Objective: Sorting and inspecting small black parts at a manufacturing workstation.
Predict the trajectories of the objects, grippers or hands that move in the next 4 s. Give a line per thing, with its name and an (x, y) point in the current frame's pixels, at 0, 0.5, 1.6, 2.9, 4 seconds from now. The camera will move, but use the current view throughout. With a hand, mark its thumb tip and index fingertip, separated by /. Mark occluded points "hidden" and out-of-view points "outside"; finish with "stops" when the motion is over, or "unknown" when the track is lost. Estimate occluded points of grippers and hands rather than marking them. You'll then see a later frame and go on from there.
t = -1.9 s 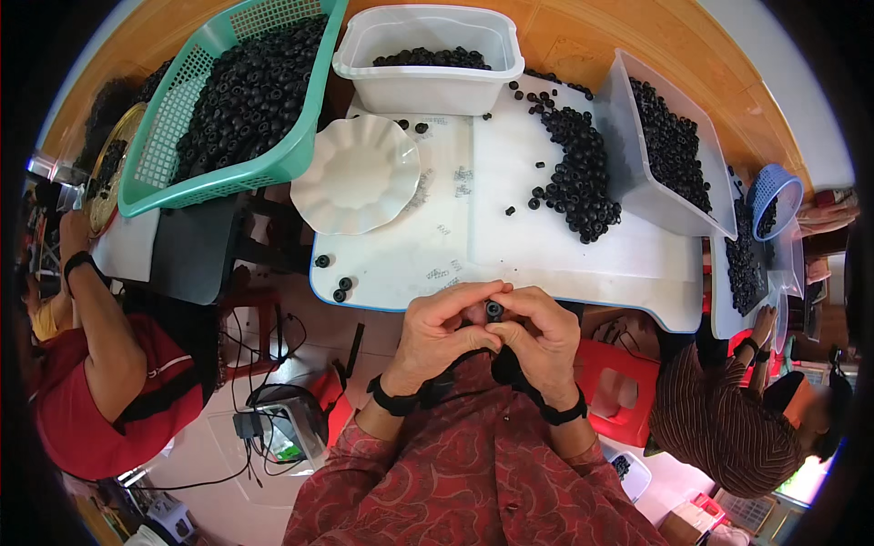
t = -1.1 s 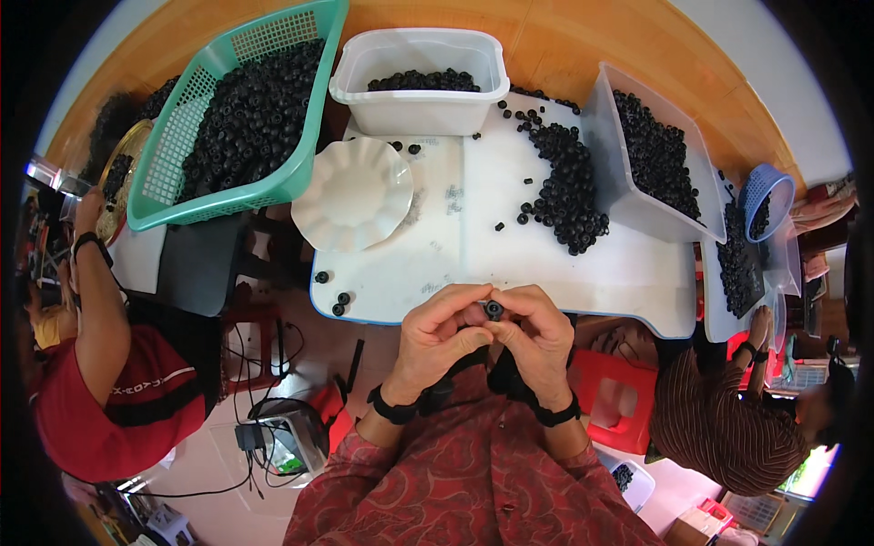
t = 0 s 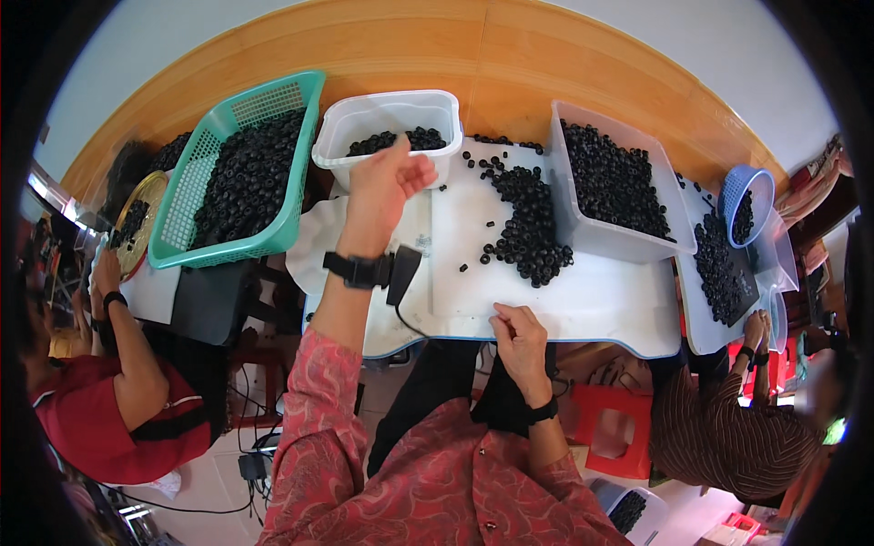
left hand: (406, 139)/(416, 151) (419, 267)/(420, 261) (422, 269)/(420, 262) (421, 284)/(423, 281) (431, 290)/(436, 286)
right hand: (497, 320)/(500, 307) (495, 322)/(498, 309) (496, 321)/(499, 309) (495, 295)/(480, 276) (497, 301)/(497, 288)

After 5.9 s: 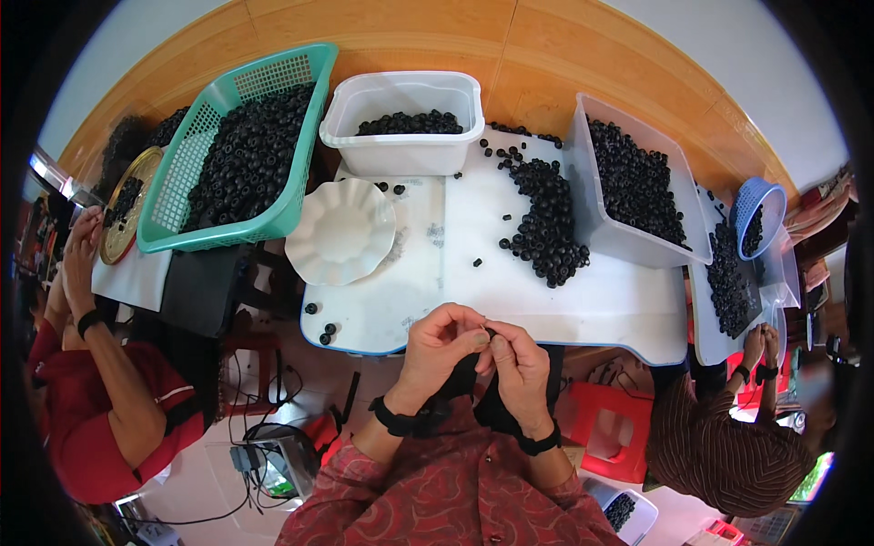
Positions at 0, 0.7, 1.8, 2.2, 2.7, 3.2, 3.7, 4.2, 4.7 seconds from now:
black ring-shaped plastic part: (489, 333) (452, 325) (458, 320) (461, 317) (466, 320) (467, 324) (470, 325) (472, 326) (476, 332)
small black cylindrical insert: (477, 262) (477, 262) (483, 307) (486, 318) (489, 322) (480, 328) (481, 329) stops
left hand: (480, 332)/(481, 317) (444, 319)/(454, 309) (447, 312)/(461, 301) (448, 319)/(465, 299) (458, 326)/(470, 307) (455, 329)/(467, 307) (458, 330)/(471, 310) (461, 333)/(472, 310) (467, 339)/(478, 317)
right hand: (496, 338)/(485, 322) (495, 286)/(488, 270) (489, 315)/(488, 301) (494, 325)/(491, 310) (494, 331)/(494, 317) (489, 337)/(486, 325) stops

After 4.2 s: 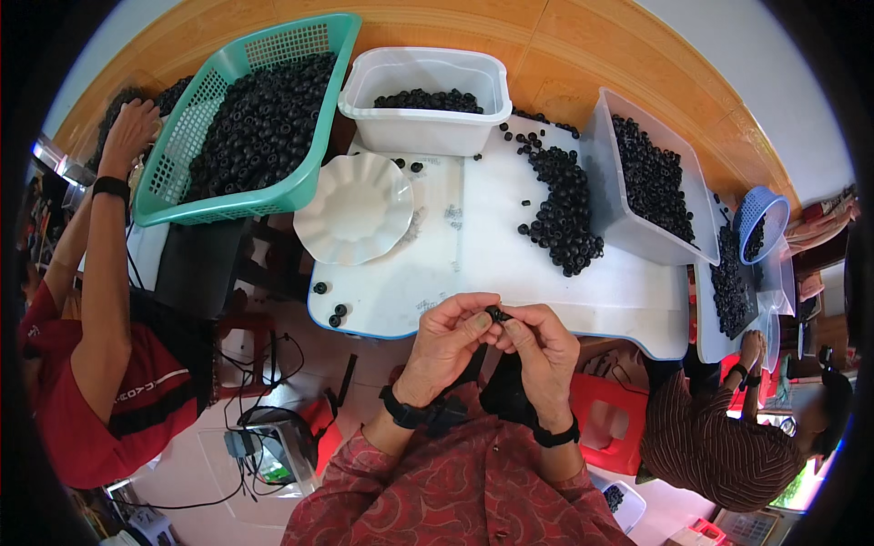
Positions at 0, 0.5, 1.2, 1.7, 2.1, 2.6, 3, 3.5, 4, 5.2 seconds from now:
black ring-shaped plastic part: (493, 313) (497, 319) (495, 321) (497, 319) (494, 316) (493, 315) (492, 315) (495, 318) (499, 332) (504, 334)
left hand: (481, 319)/(493, 296) (488, 326)/(499, 303) (485, 324)/(497, 305) (488, 323)/(499, 304) (481, 318)/(493, 299) (476, 315)/(494, 301) (477, 316)/(494, 300) (484, 321)/(497, 304) (488, 330)/(501, 318) (493, 331)/(503, 325)
right hand: (512, 323)/(508, 309) (512, 326)/(508, 315) (511, 332)/(509, 318) (515, 328)/(514, 315) (511, 326)/(510, 315) (508, 328)/(507, 314) (509, 327)/(507, 316) (508, 327)/(507, 320) (504, 344)/(506, 327) (513, 338)/(518, 334)

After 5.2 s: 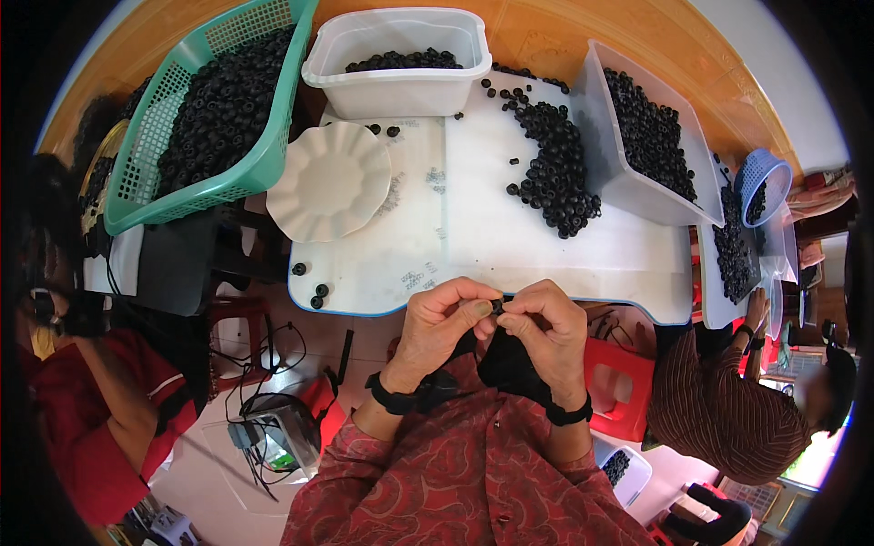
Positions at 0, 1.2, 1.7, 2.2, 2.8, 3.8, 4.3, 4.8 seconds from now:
black ring-shaped plastic part: (497, 306) (497, 307) (505, 303) (517, 306) (513, 308) (511, 297) stops
left hand: (485, 303)/(496, 295) (486, 299)/(492, 276) (494, 300)/(501, 281) (503, 313)/(512, 284) (503, 314)/(512, 281) (498, 298)/(504, 273) (498, 296)/(507, 272) (496, 299)/(504, 280)
right hand: (506, 310)/(512, 305) (495, 323)/(492, 294) (501, 316)/(502, 295) (532, 320)/(513, 295) (514, 326)/(510, 294) (510, 315)/(510, 284) (509, 310)/(513, 285) (517, 308)/(521, 300)

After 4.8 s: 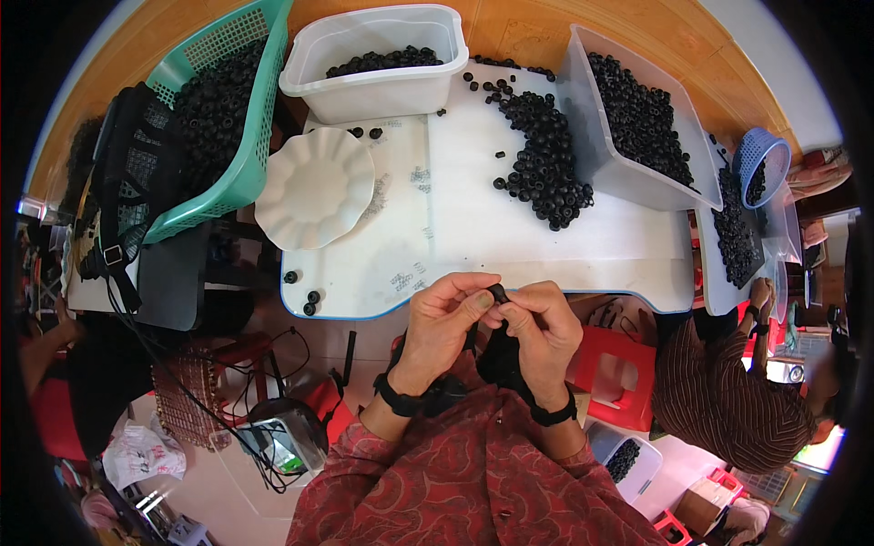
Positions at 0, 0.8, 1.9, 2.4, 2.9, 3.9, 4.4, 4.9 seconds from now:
black ring-shaped plastic part: (497, 293) (496, 296) (491, 306) (493, 301) (490, 307) stops
left hand: (486, 296)/(493, 277) (485, 296)/(494, 281) (481, 300)/(486, 279) (486, 318)/(492, 280) (501, 348)/(500, 279) (486, 318)/(501, 283) stops
right hand: (506, 305)/(510, 296) (504, 304)/(507, 294) (492, 323)/(483, 291) (489, 313)/(491, 291) (485, 318)/(488, 294) (488, 332)/(489, 295) stops

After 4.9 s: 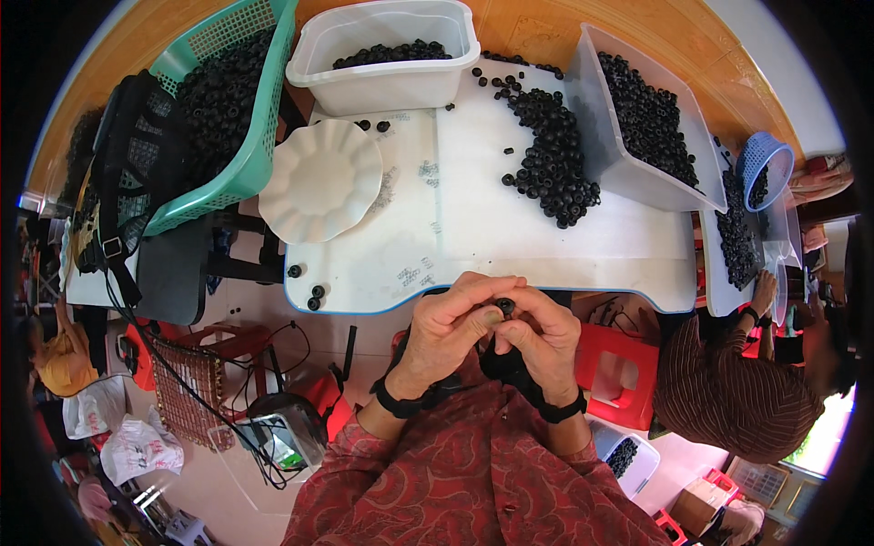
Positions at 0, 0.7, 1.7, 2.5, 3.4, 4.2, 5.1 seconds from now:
black ring-shaped plastic part: (504, 307) (504, 309) (523, 306) (506, 306) hidden (415, 269) (398, 266)
left hand: (497, 314)/(511, 281) (514, 342)/(517, 281) (507, 314)/(524, 289) (495, 307)/(509, 271) (417, 249)/(419, 232) (409, 268)/(416, 253) (389, 269)/(396, 251)
right hand: (500, 325)/(499, 294) (499, 318)/(504, 298) (527, 316)/(520, 289) (502, 325)/(507, 288) (494, 296)/(495, 274) (479, 234)/(478, 226) (401, 230)/(396, 204)

